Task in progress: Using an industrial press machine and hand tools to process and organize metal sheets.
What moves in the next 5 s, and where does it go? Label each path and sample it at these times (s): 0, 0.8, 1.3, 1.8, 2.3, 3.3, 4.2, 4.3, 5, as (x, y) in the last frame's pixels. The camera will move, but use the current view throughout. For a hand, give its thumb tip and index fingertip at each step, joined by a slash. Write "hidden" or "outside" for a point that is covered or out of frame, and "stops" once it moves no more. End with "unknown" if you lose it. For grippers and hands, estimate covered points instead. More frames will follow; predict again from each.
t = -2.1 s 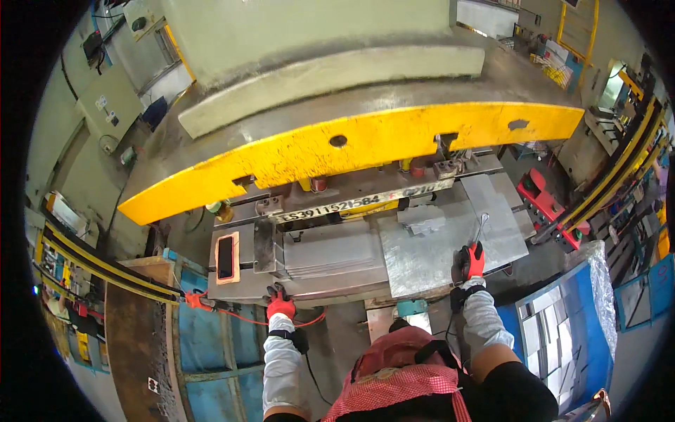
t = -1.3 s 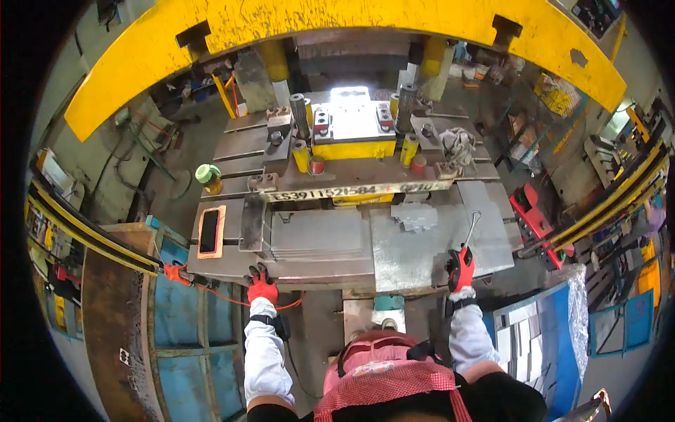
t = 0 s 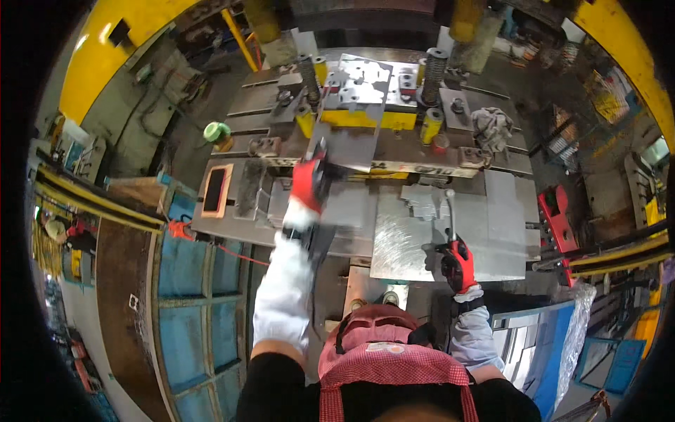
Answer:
red-handled metal tongs: (452, 227) (467, 242) (483, 277) (478, 272) (419, 251) (376, 216) (464, 213) (463, 212) (449, 222)
punched metal sheet with cutouts: (352, 114) (118, 329) hidden hidden hidden hidden hidden hidden hidden
rectangular metal sheet: (335, 206) (335, 206) (335, 206) (335, 206) (335, 206) (307, 206) (309, 228) (309, 228) (305, 223)
left hand: (321, 174)/(323, 170) (148, 303)/(146, 293) (432, 237)/(433, 230) (421, 258)/(426, 239) (325, 285)/(322, 277) (305, 237)/(321, 225) (322, 250)/(326, 250) (323, 249)/(327, 249) (316, 244)/(325, 249)
right hand: (448, 247)/(445, 237) (460, 255)/(461, 246) (471, 293)/(478, 281) (464, 294)/(477, 277) (420, 270)/(422, 247) (391, 240)/(387, 224) (461, 223)/(473, 209) (457, 220)/(473, 205) (317, 214)/(319, 189)

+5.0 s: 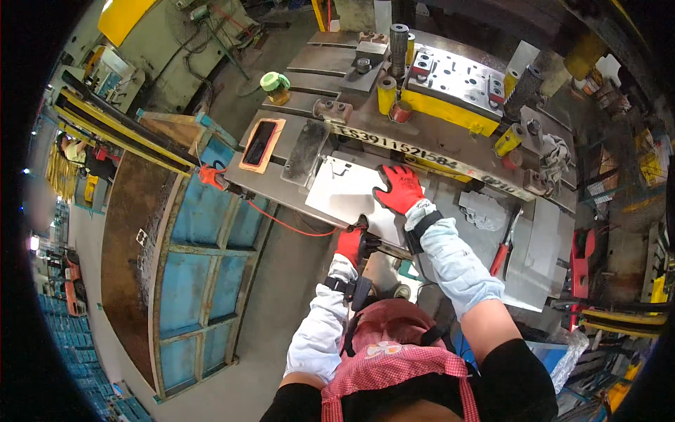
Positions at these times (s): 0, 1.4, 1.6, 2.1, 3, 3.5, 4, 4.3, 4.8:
rectangular metal sheet: (361, 197) (358, 208) (357, 208) (359, 208) (356, 209) (359, 210) (366, 212) (372, 230) (335, 246)
left hand: (366, 221)/(372, 229) (371, 243)/(367, 230) (372, 240)/(366, 226) (374, 244)/(366, 226) (376, 240)/(381, 237) (378, 242)/(374, 237) (360, 229)/(368, 231) (363, 245)/(361, 232) (316, 249)/(332, 246)
right hand: (377, 192)/(385, 167) (361, 198)/(368, 170) (361, 195)/(369, 164) (361, 199)/(367, 167) (354, 202)/(362, 178) (357, 201)/(365, 165) (365, 207)/(368, 190) (356, 216)/(362, 202) (318, 228)/(332, 215)

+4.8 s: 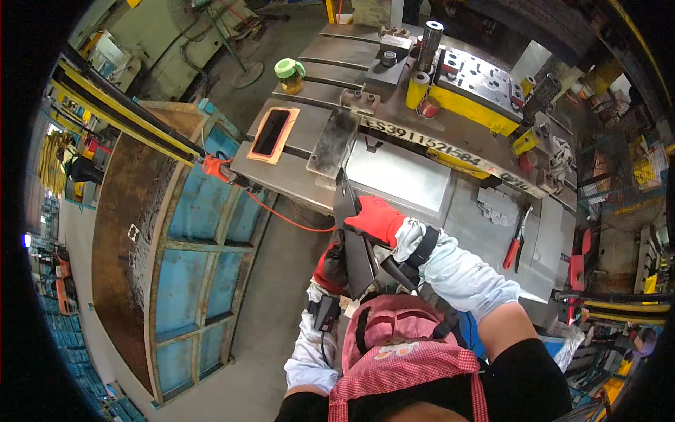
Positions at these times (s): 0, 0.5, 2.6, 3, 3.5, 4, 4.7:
rectangular metal sheet: (355, 241) (345, 267) (491, 325) (501, 314) (547, 264) (549, 242) (551, 239)
left hand: (337, 244)/(355, 241) (330, 282)/(332, 271) (464, 309)/(473, 311) (485, 286)/(481, 283) (554, 227)/(550, 219) (558, 217)/(555, 203) (540, 249)/(541, 241)
right hand: (346, 221)/(357, 209) (342, 253)/(343, 248) (507, 322)/(507, 316) (522, 345)/(521, 338) (542, 304)/(533, 298) (539, 283)/(531, 288) (542, 270)/(550, 268)

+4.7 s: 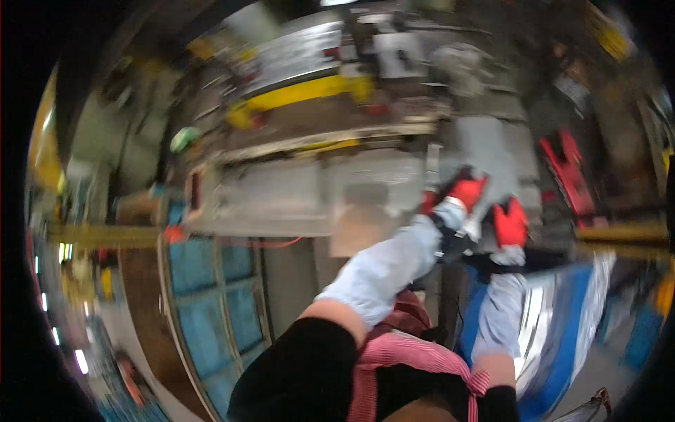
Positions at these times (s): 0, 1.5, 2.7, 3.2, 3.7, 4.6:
rectangular metal sheet: (274, 187) (267, 194) (266, 210) (270, 206) (259, 209) (265, 212)
left hand: (479, 185)/(479, 174) (254, 224)/(262, 215) (260, 228)/(264, 218) (257, 224)/(264, 217) (261, 225)/(264, 217) (262, 228)/(264, 218)
right hand: (496, 207)/(510, 199) (261, 191)/(264, 156) (256, 208)/(249, 180) (252, 193)/(261, 155) (253, 206)/(249, 183) (247, 206)/(247, 172)

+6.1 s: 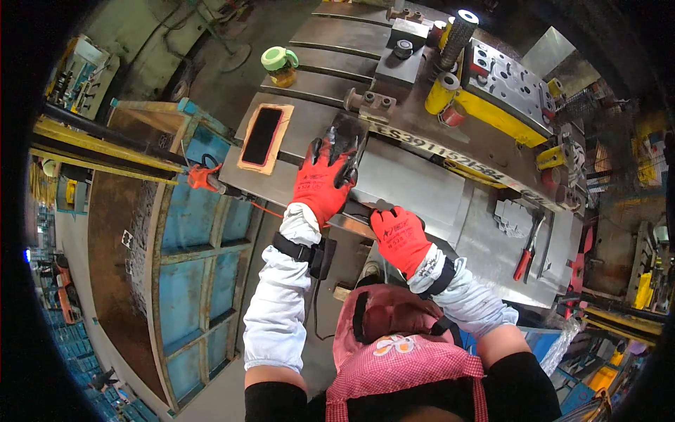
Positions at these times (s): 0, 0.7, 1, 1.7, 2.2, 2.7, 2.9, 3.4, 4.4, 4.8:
rectangular metal sheet: (374, 214) (413, 284) (415, 281) (519, 308) (509, 337) (563, 284) (566, 258) (557, 247) (548, 257) (545, 278)
left hand: (348, 180)/(349, 151) (338, 176)/(343, 145) (340, 178)/(336, 145) (487, 288)/(491, 280) (520, 315)/(516, 308) (561, 265)/(567, 253) (540, 276)/(542, 265) (544, 266)/(540, 250) (541, 259)/(539, 265) (529, 297)/(528, 285)
right hand: (380, 233)/(376, 218) (387, 309)/(373, 289) (437, 297)/(442, 270) (534, 333)/(542, 319) (524, 355)/(523, 348) (559, 318)/(559, 311) (561, 290)/(562, 284) (555, 285)/(546, 287) (549, 274)/(553, 273) (537, 305)/(542, 304)

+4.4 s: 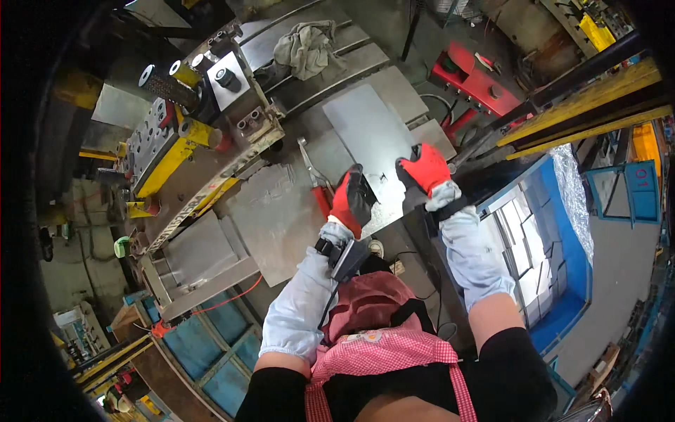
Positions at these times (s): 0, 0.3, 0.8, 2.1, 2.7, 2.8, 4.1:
rectangular metal sheet: (372, 151) (393, 174) (391, 173) (407, 214) (405, 278) (404, 278) (434, 355)
left hand: (352, 170)/(360, 176) (375, 219)/(374, 203) (373, 225)/(372, 206) (396, 172)/(383, 147) (371, 232)/(368, 226) (362, 239)/(364, 230) (438, 328)/(425, 328)
right hand: (400, 160)/(417, 148) (417, 206)/(434, 191) (410, 220)/(410, 212) (438, 239)/(433, 235) (432, 281)/(430, 281) (429, 286)/(430, 286) (450, 366)/(447, 354)

